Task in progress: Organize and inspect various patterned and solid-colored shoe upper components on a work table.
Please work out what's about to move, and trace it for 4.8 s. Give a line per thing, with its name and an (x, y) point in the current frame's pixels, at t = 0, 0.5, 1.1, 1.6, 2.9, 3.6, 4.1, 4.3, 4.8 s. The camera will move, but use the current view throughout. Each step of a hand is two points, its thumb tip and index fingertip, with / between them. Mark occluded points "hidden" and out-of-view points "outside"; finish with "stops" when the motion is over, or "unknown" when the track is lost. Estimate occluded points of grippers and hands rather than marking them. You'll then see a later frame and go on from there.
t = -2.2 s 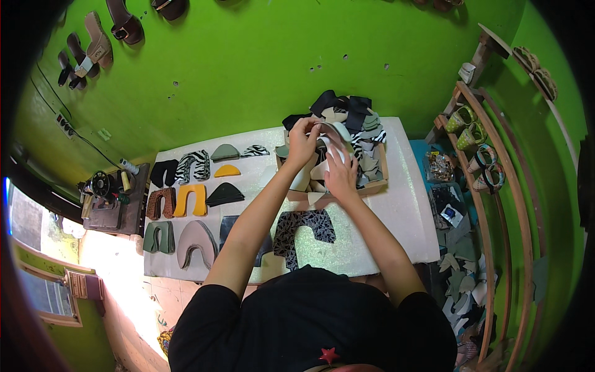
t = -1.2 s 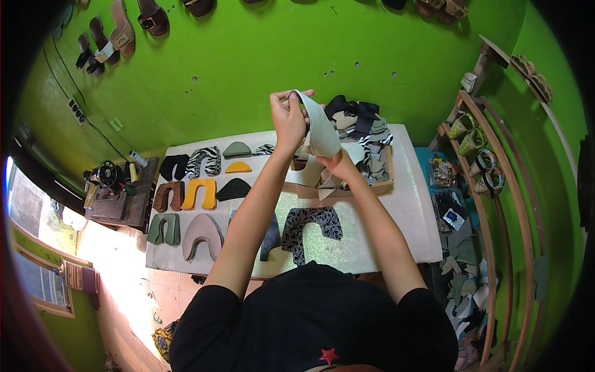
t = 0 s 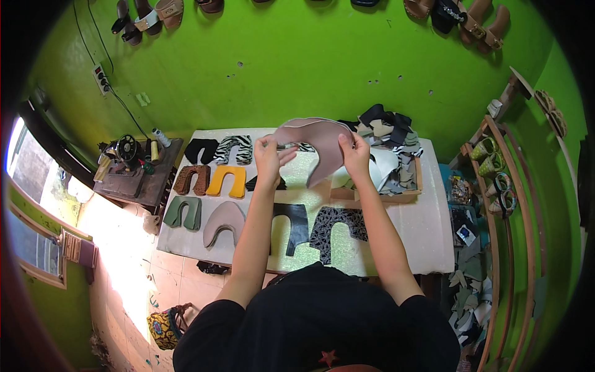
beige U-shaped shoe uppers with white backing: (318, 139) (274, 182) (254, 174) (258, 159) (257, 170) (257, 170) (260, 168) (264, 162) (251, 189)
left hand: (273, 138)/(272, 138) (242, 164)/(285, 173) (242, 157)/(268, 164) (245, 160)/(262, 158) (247, 166)/(266, 165) (240, 158)/(265, 160) (252, 171)/(264, 165) (250, 171)/(262, 167) (241, 181)/(267, 184)
right hand: (339, 135)/(339, 137) (278, 163)/(282, 157) (263, 162)/(269, 152) (270, 151)/(278, 148) (261, 149)/(265, 147) (266, 150)/(269, 146) (270, 148)/(276, 143) (284, 146)/(287, 144) (259, 172)/(259, 160)

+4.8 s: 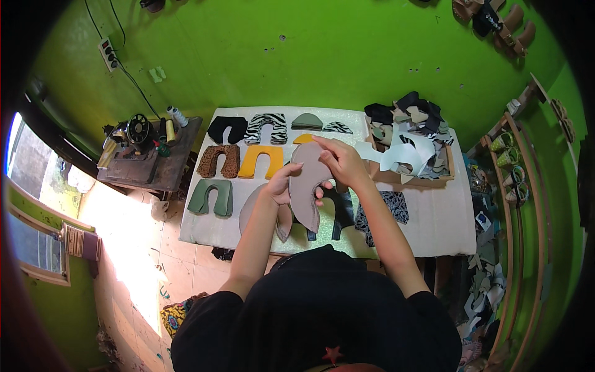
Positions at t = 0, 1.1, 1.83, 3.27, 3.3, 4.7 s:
beige U-shaped shoe uppers with white backing: (310, 170) (263, 197) (265, 203) stops
left hand: (300, 161)/(324, 164) (251, 208)/(252, 205) (249, 210)/(247, 201) (277, 221)/(263, 202) (277, 221)/(263, 201) (376, 166)/(368, 160)
right hand: (321, 151)/(317, 139) (282, 204)/(286, 197) (284, 216)/(287, 205) (280, 240)/(277, 213) (280, 239)/(277, 213) (421, 155)/(425, 158)

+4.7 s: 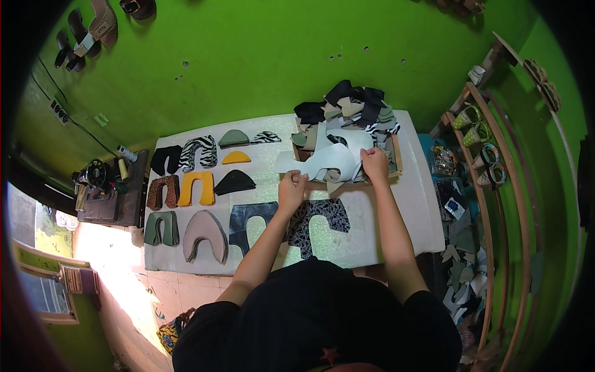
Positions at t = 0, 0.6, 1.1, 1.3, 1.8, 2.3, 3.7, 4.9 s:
white-backed beige shoe uppers: (327, 160) (330, 155) (331, 160) (331, 160) (326, 151) (338, 145) (296, 191) (238, 183)
left hand: (304, 176)/(297, 170) (302, 157)/(307, 155) (313, 154)/(306, 157) (314, 163)/(304, 157) (312, 156)/(310, 151) (297, 152)/(292, 145) (281, 175)/(287, 161) (227, 187)/(249, 174)
right hand: (361, 153)/(369, 153) (362, 148)/(373, 134) (364, 151)/(374, 136) (368, 150)/(376, 138) (340, 155)/(345, 154) (342, 142)/(339, 141) (305, 183)/(298, 165) (252, 168)/(255, 151)

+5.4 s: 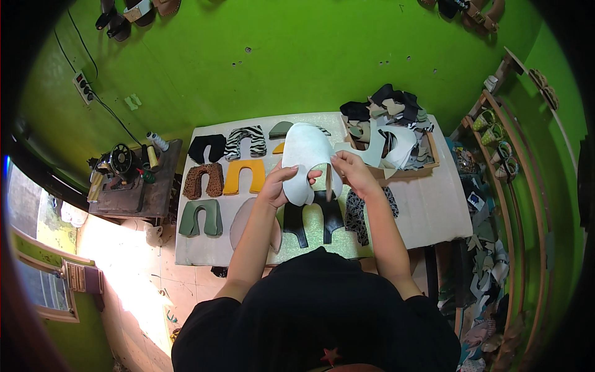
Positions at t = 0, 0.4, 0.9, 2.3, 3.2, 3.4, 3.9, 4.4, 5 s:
white-backed beige shoe uppers: (306, 152) (301, 152) (286, 165) (282, 180) (270, 192) (255, 204) (255, 213) stops
left hand: (295, 167)/(303, 151) (284, 170)/(298, 158) (285, 172)/(303, 151) (281, 180)/(292, 176) (258, 211)/(263, 201) (243, 221)/(245, 210) (241, 226)/(238, 217) (240, 226)/(236, 216) (256, 228)/(254, 221)
right hand: (330, 158)/(328, 160) (328, 155)/(324, 159) (325, 163)/(330, 160) (295, 189)/(293, 180) (294, 202)/(293, 196) (278, 216)/(281, 211) (274, 227)/(281, 220) (276, 228)/(283, 223) (277, 233)/(277, 224)

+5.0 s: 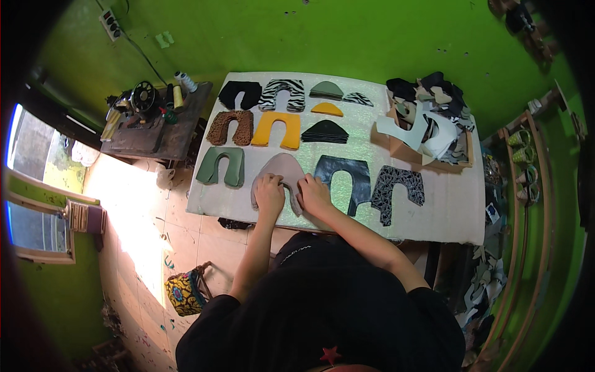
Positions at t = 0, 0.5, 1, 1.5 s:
left hand: (281, 186)/(280, 178) (341, 170)/(337, 159) (424, 165)/(426, 153) (440, 154)/(443, 134)
right hand: (301, 195)/(304, 186) (367, 174)/(367, 168) (450, 155)/(451, 152) (443, 147)/(450, 135)

